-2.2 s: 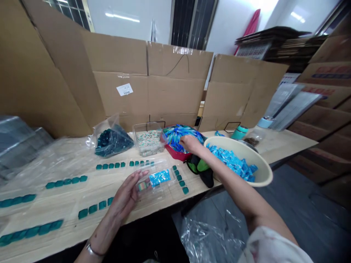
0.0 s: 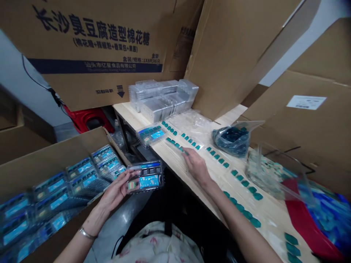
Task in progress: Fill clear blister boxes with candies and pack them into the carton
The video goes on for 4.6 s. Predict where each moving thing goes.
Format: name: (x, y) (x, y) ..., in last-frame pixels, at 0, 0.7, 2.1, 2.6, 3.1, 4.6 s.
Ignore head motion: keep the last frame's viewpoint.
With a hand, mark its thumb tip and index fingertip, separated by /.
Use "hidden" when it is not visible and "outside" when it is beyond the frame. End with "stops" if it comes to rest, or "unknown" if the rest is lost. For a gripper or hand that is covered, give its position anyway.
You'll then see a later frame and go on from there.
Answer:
clear blister box with blue packet: (145, 178) (169, 168) (157, 151) (151, 132) (154, 132) (154, 132)
blue pen-shaped candy tube: (147, 166) (168, 156) (158, 139) (150, 126) stops
clear blister lid with green candies: (175, 145) (170, 161) (157, 144) (150, 129) stops
left hand: (132, 175)/(135, 170) (152, 165)/(155, 161) (144, 146)/(146, 150) (142, 130)/(138, 139) (143, 131)/(139, 140) (194, 129)/(189, 123)
right hand: (185, 155)/(181, 150) (187, 153)/(185, 151) (171, 139)/(171, 135) (159, 122)/(160, 123) (185, 126)/(184, 127) (208, 140)/(204, 138)

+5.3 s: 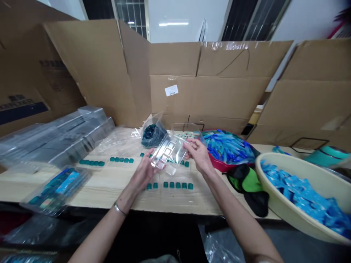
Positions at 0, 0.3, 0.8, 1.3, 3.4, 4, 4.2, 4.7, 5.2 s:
clear blister tray: (169, 153) (177, 148) (182, 146) (180, 160) (181, 163) (184, 161) (186, 161) (180, 159) (182, 159)
blue pen-shaped candy tube: hidden hidden hidden hidden (184, 151) (184, 151) (184, 152) (178, 149) (181, 149)
light blue candy packet: hidden hidden hidden hidden hidden (240, 155) (193, 158) (179, 156) (184, 161)
left hand: (151, 155)/(156, 150) (171, 154)/(170, 150) (171, 149)/(172, 143) (174, 154)/(176, 151) (176, 156)/(180, 154) (175, 155)/(180, 154) (175, 155)/(180, 155) (176, 155)/(177, 153) (173, 153)/(175, 153)
right hand: (183, 143)/(185, 141) (199, 150)/(201, 149) (223, 149)/(219, 148) unknown

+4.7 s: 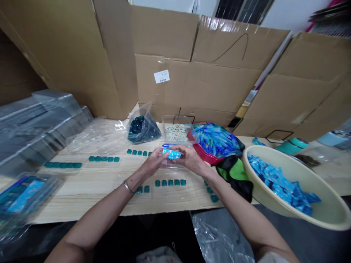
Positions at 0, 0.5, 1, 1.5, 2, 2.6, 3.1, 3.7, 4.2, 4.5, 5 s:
blue pen-shaped candy tube: (171, 146) (174, 145) (175, 147) (176, 148) stops
light blue candy packet: (172, 154) (177, 159) (180, 161) (180, 162) stops
right hand: (172, 162)/(170, 149) (182, 157)/(179, 153) (186, 136)/(183, 137) (182, 137)/(180, 139) (181, 137)/(181, 140) (180, 132)/(180, 133) (177, 136)/(178, 137) (177, 132)/(177, 134) unknown

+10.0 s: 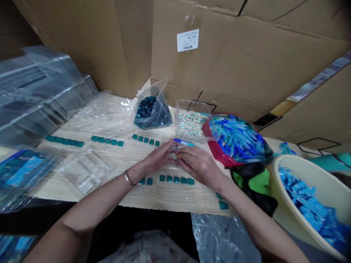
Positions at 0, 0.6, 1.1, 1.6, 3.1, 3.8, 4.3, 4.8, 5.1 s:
clear blister tray: (183, 153) (184, 152) (188, 155) (186, 154) (194, 162) (121, 223) outside (49, 250) (48, 241)
blue pen-shaped candy tube: (185, 142) (186, 141) (190, 142) (187, 142) (198, 151) (122, 200) (14, 260) (29, 238) (27, 230)
light blue candy packet: (191, 161) (192, 160) (194, 160) (192, 159) (200, 169) (124, 237) outside (54, 255) (57, 241)
small pale striped candy: (173, 156) (173, 155) (175, 156) (174, 156) (178, 164) (84, 245) outside outside outside
clear blister lid with green candies: (108, 141) (108, 141) (108, 141) (108, 141) (108, 141) (108, 141) (108, 141) (102, 139) (98, 138)
left hand: (173, 140)/(180, 146) (174, 142)/(180, 144) (175, 142)/(181, 145) (174, 141)/(181, 144) (181, 150)/(187, 154) (91, 213)/(103, 206) outside outside/(30, 247) (12, 256)/(32, 237)
right hand: (181, 159)/(175, 158) (181, 153)/(176, 152) (187, 134)/(187, 132) (186, 136)/(186, 135) (233, 134)/(234, 134) (184, 177)/(176, 172) (113, 152)/(112, 148) unknown

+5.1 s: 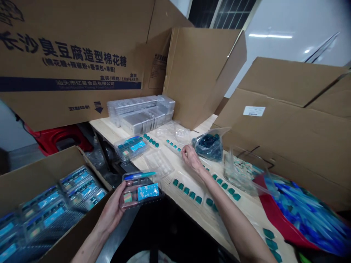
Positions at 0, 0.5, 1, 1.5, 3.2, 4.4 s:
clear blister tray: (141, 189) (155, 179) (166, 181) (168, 188) (135, 144) (135, 144)
blue pen-shaped candy tube: (139, 175) (153, 167) (164, 167) (168, 175) (130, 139) (130, 139)
light blue candy packet: (148, 191) (161, 181) (170, 184) (172, 191) (139, 144) (139, 144)
small pale striped candy: (128, 197) (143, 184) (151, 181) (152, 188) (126, 150) (126, 150)
clear blister lid with green candies: (174, 146) (183, 142) (181, 165) (170, 176) (132, 140) (132, 140)
clear blister tray: (159, 164) (159, 164) (159, 164) (159, 164) (160, 165) (170, 150)
left hand: (129, 184)/(133, 182) (143, 173)/(147, 171) (150, 167)/(157, 169) (152, 173)/(159, 177) (118, 155)/(115, 169) (164, 151)/(157, 147)
right hand: (183, 152)/(181, 154) (199, 147)/(198, 149) (198, 163)/(198, 165) (183, 167)/(185, 171) (163, 155)/(168, 158) (176, 146)/(176, 142)

